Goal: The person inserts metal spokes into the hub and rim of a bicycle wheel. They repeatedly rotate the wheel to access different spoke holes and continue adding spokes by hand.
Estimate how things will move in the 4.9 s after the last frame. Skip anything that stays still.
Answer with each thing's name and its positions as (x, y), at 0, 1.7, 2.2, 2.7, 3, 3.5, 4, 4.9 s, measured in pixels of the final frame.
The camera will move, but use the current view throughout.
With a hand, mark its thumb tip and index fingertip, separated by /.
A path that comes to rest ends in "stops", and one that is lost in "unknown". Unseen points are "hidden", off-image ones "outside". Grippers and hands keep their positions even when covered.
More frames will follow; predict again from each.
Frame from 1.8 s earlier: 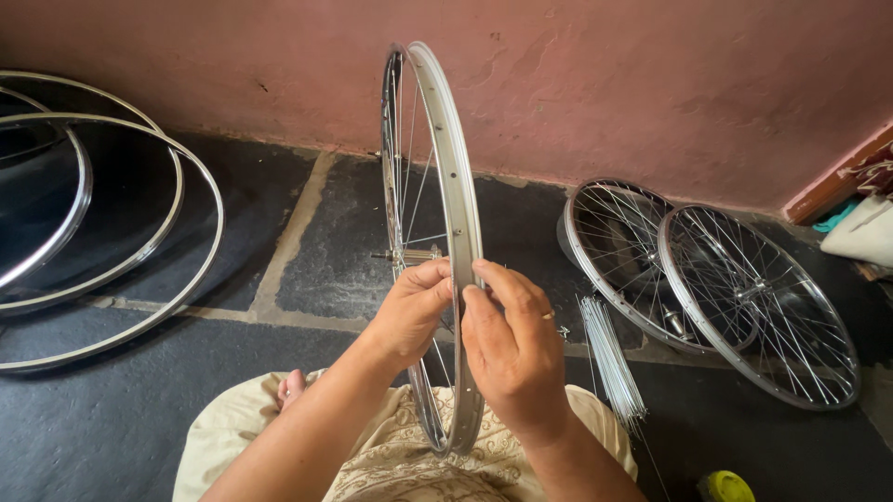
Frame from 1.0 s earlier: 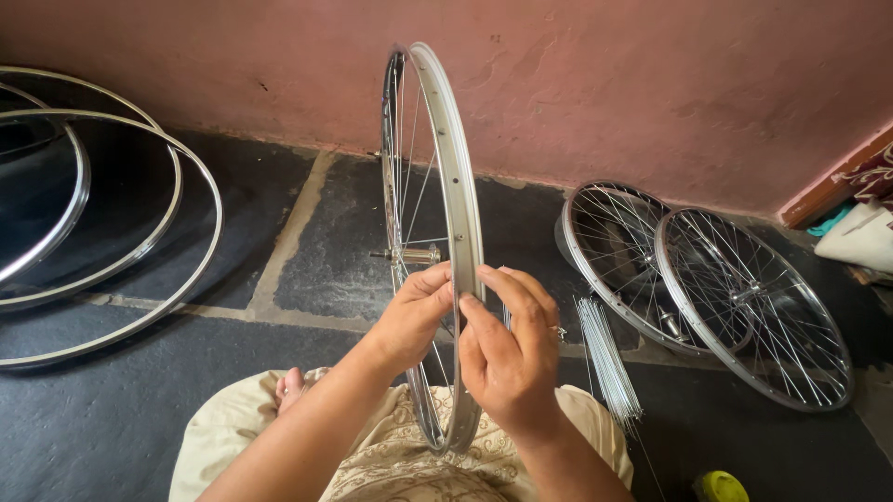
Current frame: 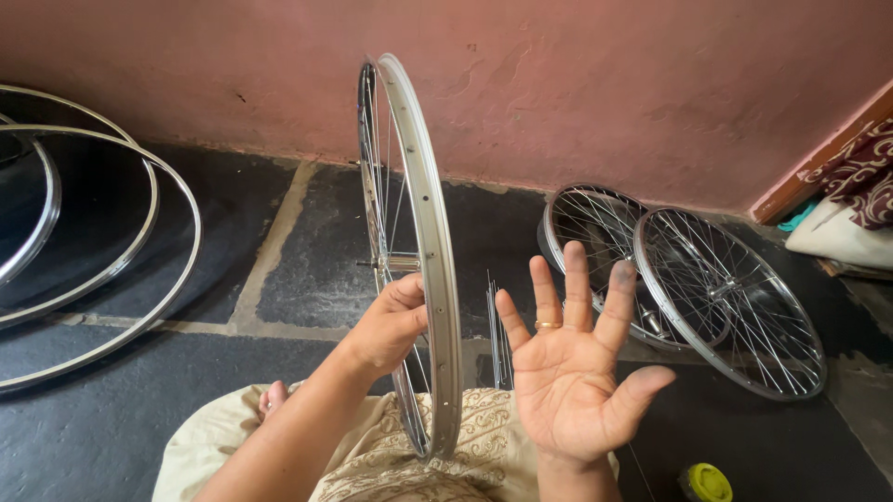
partly laced bicycle wheel: (409, 258) (391, 252) (392, 252) (405, 257) (406, 258) (404, 258) (403, 257) (413, 256)
left hand: (438, 306)/(455, 293) (397, 320)/(405, 311) (398, 322)/(408, 311) (425, 313)/(435, 314) (426, 311)/(439, 315) (427, 318)/(438, 320) (427, 320)/(438, 320) (445, 325)/(459, 329)

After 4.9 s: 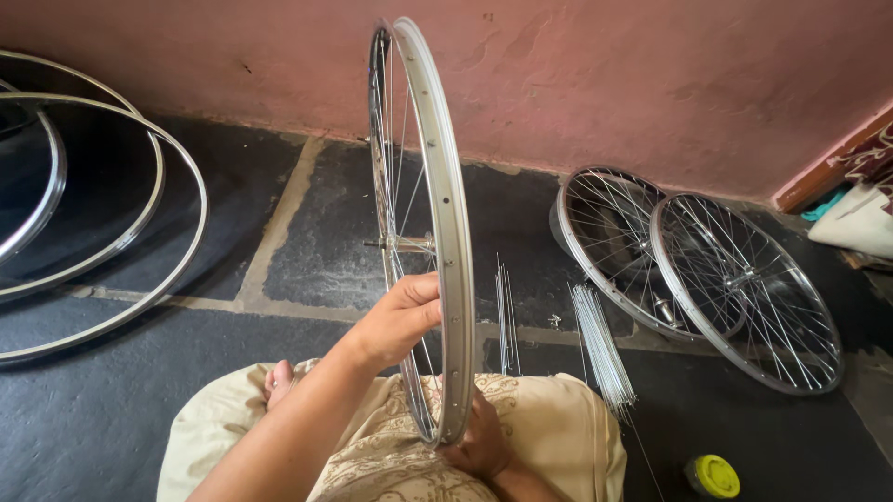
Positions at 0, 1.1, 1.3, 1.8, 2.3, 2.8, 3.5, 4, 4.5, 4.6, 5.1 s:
partly laced bicycle wheel: (421, 236) (422, 234) (420, 235) (413, 232) (361, 212) (333, 208) (346, 214) (347, 207) (358, 230) (354, 230) (342, 231)
metal spoke: hidden hidden hidden hidden hidden hidden hidden (570, 349) (551, 291) (551, 283) (492, 277)
left hand: (453, 307)/(467, 311) (454, 313)/(466, 318) (452, 307)/(471, 313) (462, 279)/(387, 201) (364, 82)/(346, 71) (301, 69)/(278, 74) (321, 104)/(319, 105) (321, 131)/(336, 61) (305, 186)/(294, 54) (279, 206)/(264, 71) (196, 237)/(203, 86)
right hand: (433, 444)/(434, 396) (431, 444)/(434, 394) (435, 446)/(441, 390) (431, 450)/(438, 376) (498, 387)/(510, 360) (509, 392)/(516, 377) (567, 354)/(575, 351) (575, 362)/(578, 361) (554, 285)/(549, 273) (548, 277)/(550, 261) (500, 280)/(494, 273)

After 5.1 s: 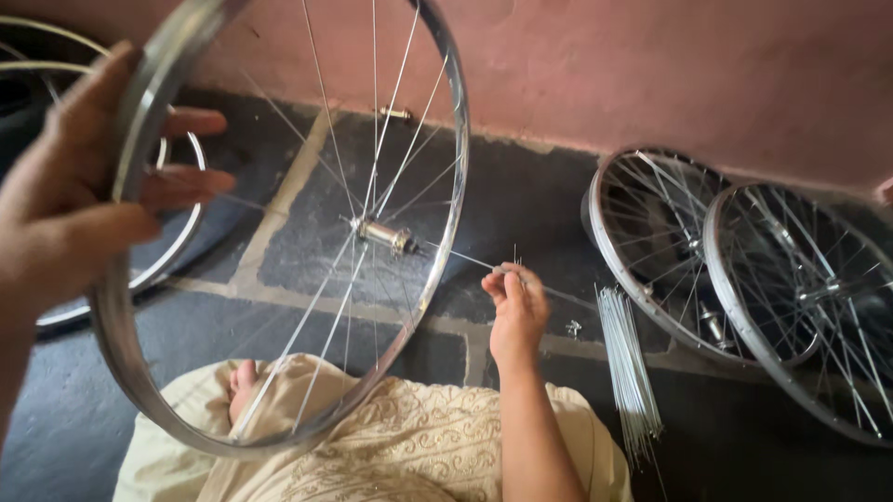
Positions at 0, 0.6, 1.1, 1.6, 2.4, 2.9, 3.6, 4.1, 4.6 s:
partly laced bicycle wheel: (314, 223) (319, 209) (324, 211) (324, 212) (374, 225) (366, 217) (385, 227) (374, 220) (370, 219)
metal spoke: (505, 272) (502, 275) (501, 276) (496, 276) (439, 242) (440, 242) (337, 199) (337, 177) (335, 166)
left hand: (141, 229)/(132, 53) (108, 176)/(181, 39) (113, 196)/(183, 32) (123, 195)/(192, 25) (232, 295)/(233, 139) (337, 213)/(348, 215) (289, 165)/(296, 162) (296, 136)/(294, 134) (314, 119)/(296, 126)
right hand: (514, 276)/(509, 268) (510, 279)/(511, 272) (504, 278)/(504, 273) (497, 280)/(498, 274) (425, 247)/(442, 241) (427, 245)/(447, 234) (437, 257)/(460, 244) (429, 250)/(442, 238) (426, 250)/(441, 239)

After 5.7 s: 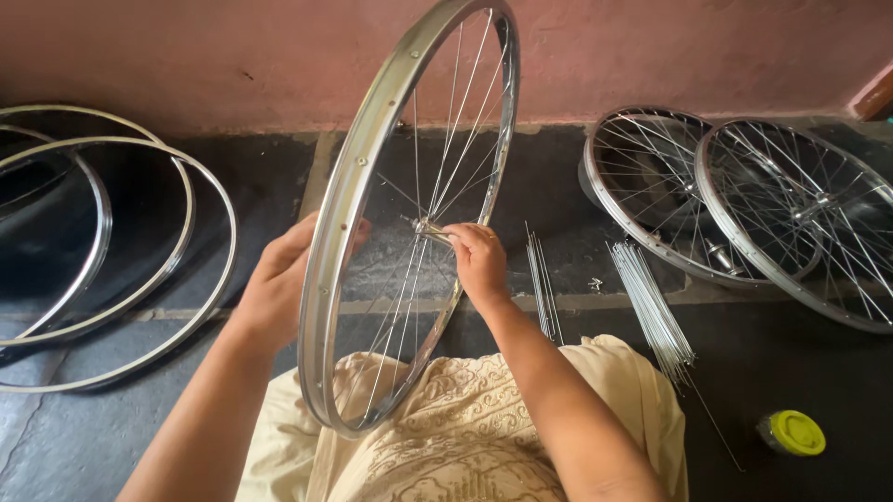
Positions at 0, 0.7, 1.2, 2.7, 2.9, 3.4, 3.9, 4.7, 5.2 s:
partly laced bicycle wheel: (413, 220) (404, 220) (406, 214) (386, 222) (375, 220) (402, 205) (449, 211) (457, 212) (439, 215)
metal spoke: (377, 233) (374, 283) (373, 277) (366, 266) (359, 263) (376, 247) hidden hidden hidden
left hand: (329, 248)/(351, 218) (344, 346)/(352, 314) (313, 348)/(334, 319) (268, 358)/(297, 272) (257, 353)/(288, 260) (313, 323)/(342, 251) (488, 290)/(483, 260) (511, 280)/(521, 276) (484, 278)/(494, 279)
right hand: (454, 236)/(449, 228) (458, 242)/(448, 226) (447, 253)/(445, 233) (581, 257)/(586, 246) (599, 293)/(601, 290) (604, 280)/(607, 280) (517, 392)/(512, 389) (486, 425)/(488, 414) (507, 428)/(506, 420)

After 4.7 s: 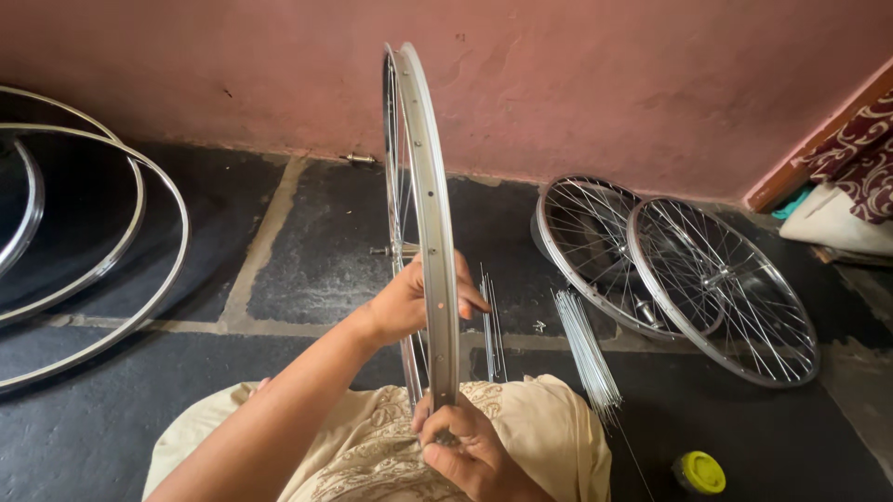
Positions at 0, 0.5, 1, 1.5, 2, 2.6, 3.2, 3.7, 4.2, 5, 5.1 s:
partly laced bicycle wheel: (421, 244) (405, 245) (414, 245) (411, 250) stops
small metal spoke nipple: hidden hidden (508, 338) (459, 300) (457, 305) (458, 316) (452, 326) (448, 332) hidden hidden hidden
left hand: (466, 313)/(475, 310) (441, 308)/(450, 311) (451, 303)/(459, 301) (447, 306)/(458, 302) (445, 309)/(459, 303) (443, 311)/(463, 307) (440, 319)/(458, 314) (435, 326)/(453, 317) (439, 330)/(455, 321) (441, 330)/(452, 320) (447, 324)/(459, 325)
right hand: (429, 457)/(432, 446) (450, 460)/(449, 452) (506, 346)/(510, 334) (461, 320)/(459, 303) (456, 324)/(454, 309) (465, 339)/(455, 318) (458, 348)/(450, 328) (456, 352)/(445, 335) (488, 426)/(505, 369) (444, 440)/(462, 385) (445, 439)/(461, 387)

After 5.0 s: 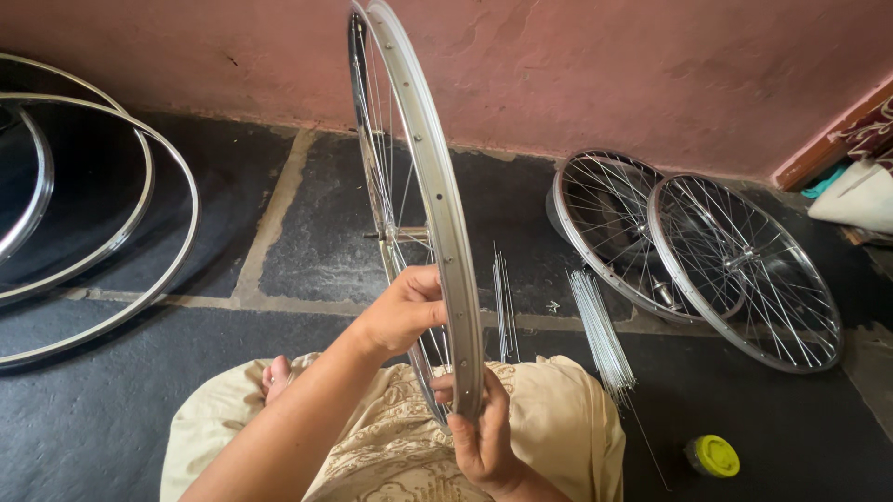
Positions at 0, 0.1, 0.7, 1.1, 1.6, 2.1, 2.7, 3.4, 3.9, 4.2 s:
partly laced bicycle wheel: (417, 223) (417, 224) (417, 226) (415, 223) (359, 212) (350, 221) (330, 220) (322, 220) (341, 217) (343, 213)
metal spoke: hidden hidden hidden hidden hidden hidden hidden (506, 329) (528, 245) (508, 253)
left hand: (454, 310)/(465, 299) (461, 304)/(472, 305) (458, 312)/(464, 303) (443, 283)/(459, 287) (360, 285)/(313, 205) (307, 359)/(282, 274) (246, 380)/(204, 299) (228, 386)/(192, 289) (217, 347)/(199, 236) (193, 313)/(181, 209)
right hand: (456, 417)/(474, 364) (456, 417)/(473, 366) (456, 416)/(476, 366) (446, 402)/(464, 356) (325, 426)/(323, 386) (429, 342)/(416, 335) (587, 335)/(597, 331) (507, 345)/(512, 350) (528, 267)/(527, 257) (556, 270)/(534, 268)

